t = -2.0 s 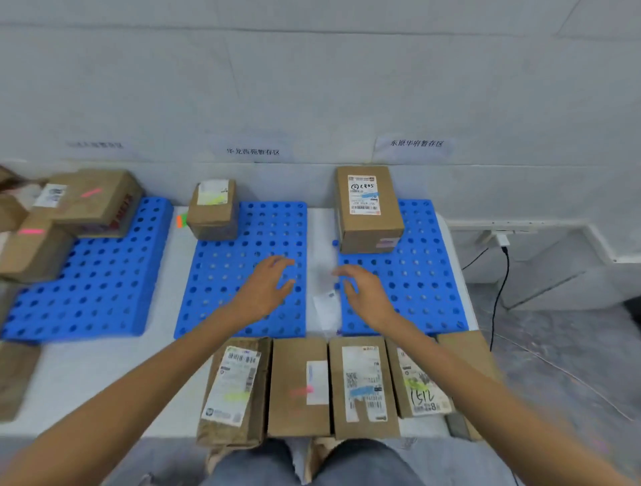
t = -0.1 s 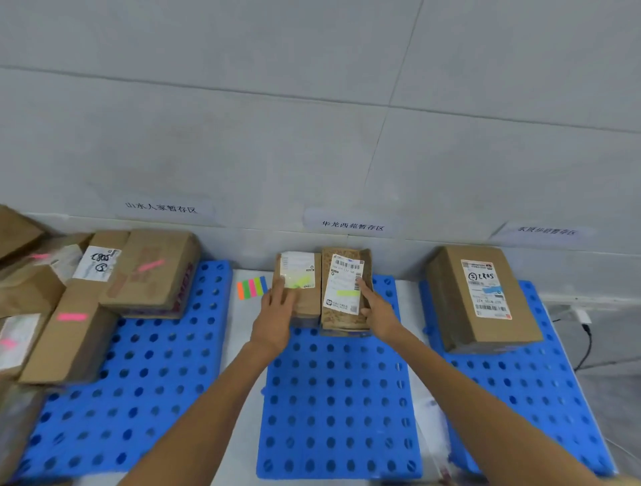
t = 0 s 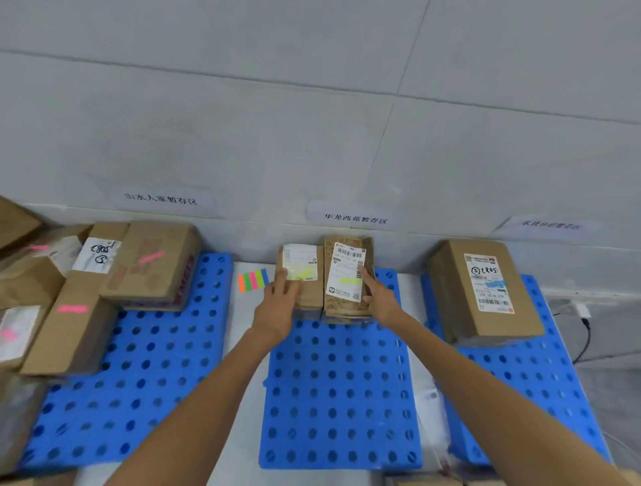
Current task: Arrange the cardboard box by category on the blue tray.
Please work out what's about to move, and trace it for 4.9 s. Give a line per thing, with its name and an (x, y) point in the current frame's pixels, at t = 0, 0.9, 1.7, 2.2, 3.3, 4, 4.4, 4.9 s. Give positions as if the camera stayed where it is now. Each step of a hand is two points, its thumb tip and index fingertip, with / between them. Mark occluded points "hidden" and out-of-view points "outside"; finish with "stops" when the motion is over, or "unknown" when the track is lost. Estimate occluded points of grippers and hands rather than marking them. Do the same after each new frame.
cardboard box with pink sticker and small white edge label: outside outside outside outside (219, 269) (214, 264) stops
left hand: (281, 312)/(298, 278) outside outside outside (149, 281)/(150, 259) (141, 306)/(149, 285) (259, 386)/(272, 374) outside
right hand: (368, 295)/(363, 266) outside outside outside (216, 296)/(218, 260) (220, 297)/(216, 273) (377, 384)/(361, 377) outside

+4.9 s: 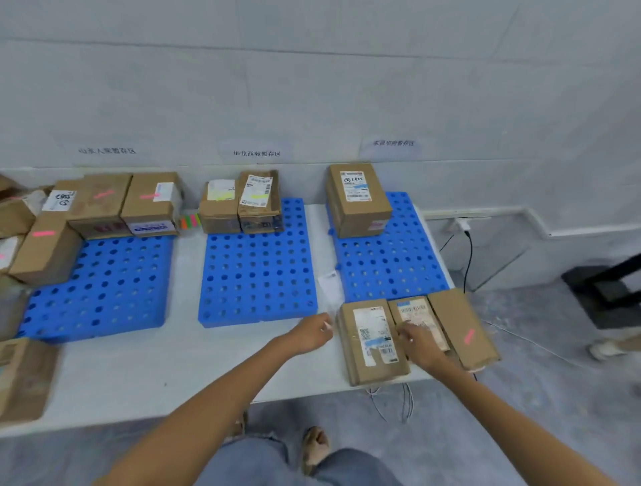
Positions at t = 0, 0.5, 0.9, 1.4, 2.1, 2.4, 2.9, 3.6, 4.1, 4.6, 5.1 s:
cardboard box with torn QR label and blue sticker: (372, 342) (344, 341) (295, 287) (247, 253) (435, 177) (430, 187) (397, 197) (399, 191) stops
small cardboard box marked 1512: (419, 323) (419, 323) (419, 323) (419, 323) (419, 323) (419, 323) (419, 323) (419, 323) (416, 330) (408, 332) (354, 259)
left hand: (331, 330)/(331, 324) (331, 353)/(339, 342) (264, 288)/(268, 276) (207, 249)/(215, 237) (405, 181)/(420, 174) (413, 184)/(422, 183) (382, 198)/(356, 180) (368, 209)/(360, 195) (405, 341)/(405, 329) (404, 330)/(408, 320) (343, 257)/(347, 246)
right hand: (403, 337)/(397, 336) (370, 346)/(361, 334) (318, 286)/(305, 278) (256, 253)/(249, 241) (460, 184)/(452, 166) (453, 184)/(444, 176) (409, 203)/(411, 184) (454, 200)/(443, 199) (447, 340)/(437, 337) (428, 341)/(419, 331) (379, 267)/(369, 257)

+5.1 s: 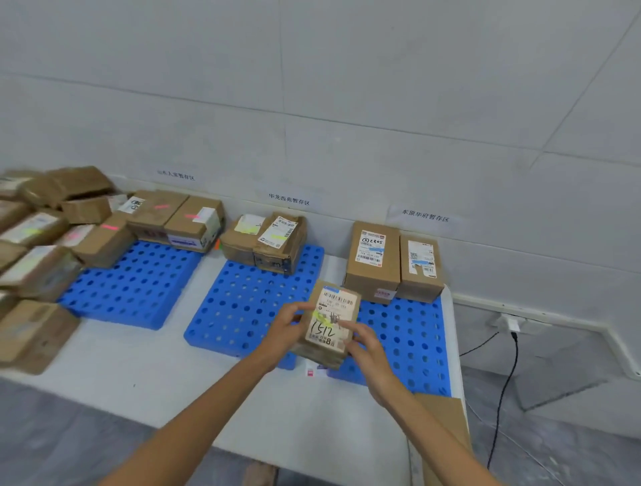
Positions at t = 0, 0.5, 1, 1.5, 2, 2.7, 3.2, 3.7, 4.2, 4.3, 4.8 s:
small cardboard box marked 1512: (329, 324) (319, 238) (315, 243) stops
plain cardboard box with pink sticker: (441, 431) (441, 431) (441, 431) (441, 431) (443, 452) (364, 321) (185, 262) (124, 252) (119, 251) stops
left hand: (307, 319)/(315, 308) (299, 233)/(307, 225) (286, 246)/(283, 228) (329, 277)/(338, 267) (409, 444)/(412, 422) (348, 322)/(347, 306) (152, 255)/(156, 245) (103, 272)/(107, 250) (64, 266)/(70, 252) (34, 269)/(43, 256) outside
right hand: (345, 341)/(337, 327) (323, 243)/(316, 232) (320, 261)/(316, 230) (360, 273)/(352, 270) (462, 461)/(464, 458) (384, 335)/(389, 315) (190, 266)/(201, 249) (103, 269)/(117, 253) (103, 263)/(86, 253) (90, 263)/(76, 257) (33, 260)/(39, 256)

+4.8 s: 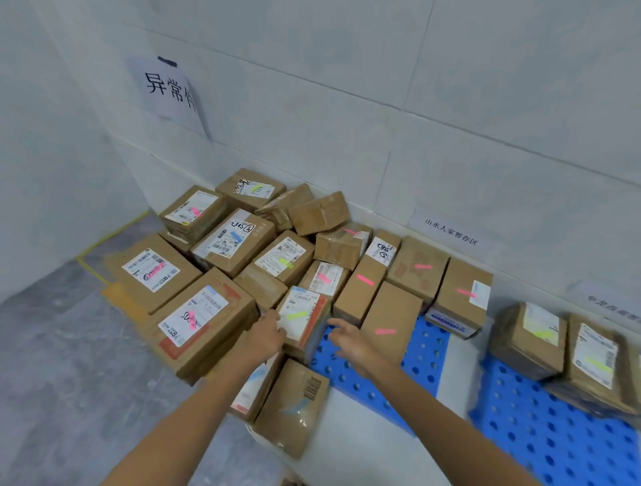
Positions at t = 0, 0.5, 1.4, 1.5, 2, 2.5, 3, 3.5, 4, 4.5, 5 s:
small box with red stripe and yellow sticker: (301, 321) (299, 315) (508, 356) (518, 377) (523, 403) (530, 398) stops
taped cardboard box with printed barcode and blue sticker: (291, 407) (291, 407) (291, 407) (291, 407) (291, 407) (291, 407) (291, 407) (299, 404) (368, 316) outside outside
left hand: (281, 328)/(279, 318) (276, 295)/(285, 293) (485, 339)/(498, 343) (499, 366)/(510, 368) (524, 412)/(524, 385) (483, 372)/(494, 365) (291, 376)/(299, 370) (303, 376)/(308, 374) (351, 298)/(370, 291) outside outside
right hand: (332, 335)/(326, 323) (314, 316)/(310, 302) (545, 390)/(534, 361) (566, 413)/(558, 383) (555, 444)/(566, 403) (558, 416)/(541, 388) (349, 412)/(335, 396) (318, 410)/(311, 399) (395, 353)/(385, 330) outside outside

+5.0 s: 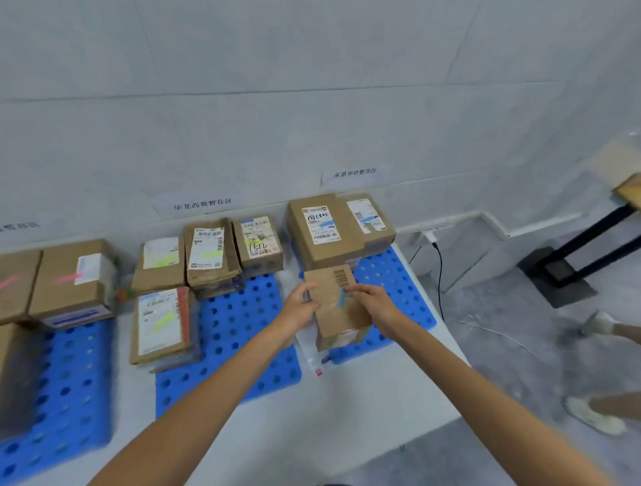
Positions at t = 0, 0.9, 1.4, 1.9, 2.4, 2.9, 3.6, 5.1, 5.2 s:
small box with handwritten characters and blue sticker: outside outside outside outside outside outside (253, 295) (381, 277) (382, 277)
left hand: (318, 302)/(321, 285) (243, 295)/(250, 284) outside outside outside outside (220, 314)/(237, 286) (355, 304)/(334, 270) (356, 301)/(336, 269)
right hand: (355, 293)/(343, 289) (315, 277)/(304, 269) outside outside outside outside (281, 310)/(269, 277) (386, 294)/(379, 264) (388, 291)/(382, 264)

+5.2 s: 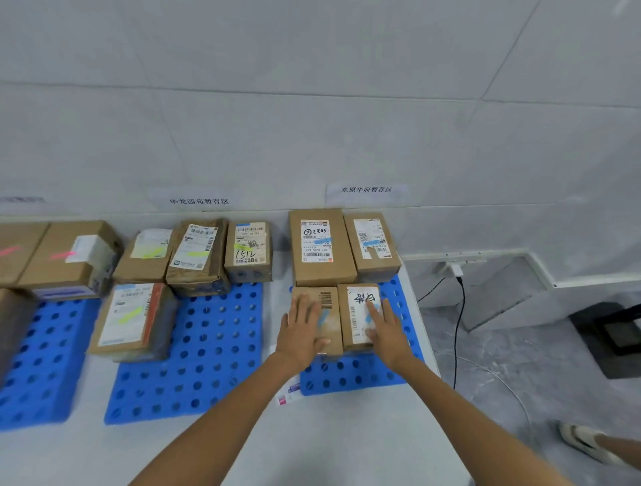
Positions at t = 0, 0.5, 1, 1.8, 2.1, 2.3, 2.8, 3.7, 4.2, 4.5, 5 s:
small box with handwritten characters and blue sticker: (363, 316) (353, 347) hidden hidden hidden hidden hidden hidden hidden hidden hidden
left hand: (330, 336)/(316, 295) (65, 421)/(73, 396) outside outside outside outside outside outside outside outside outside
right hand: (371, 331)/(371, 298) (192, 357)/(175, 363) outside outside outside outside outside outside/(20, 310) outside outside outside

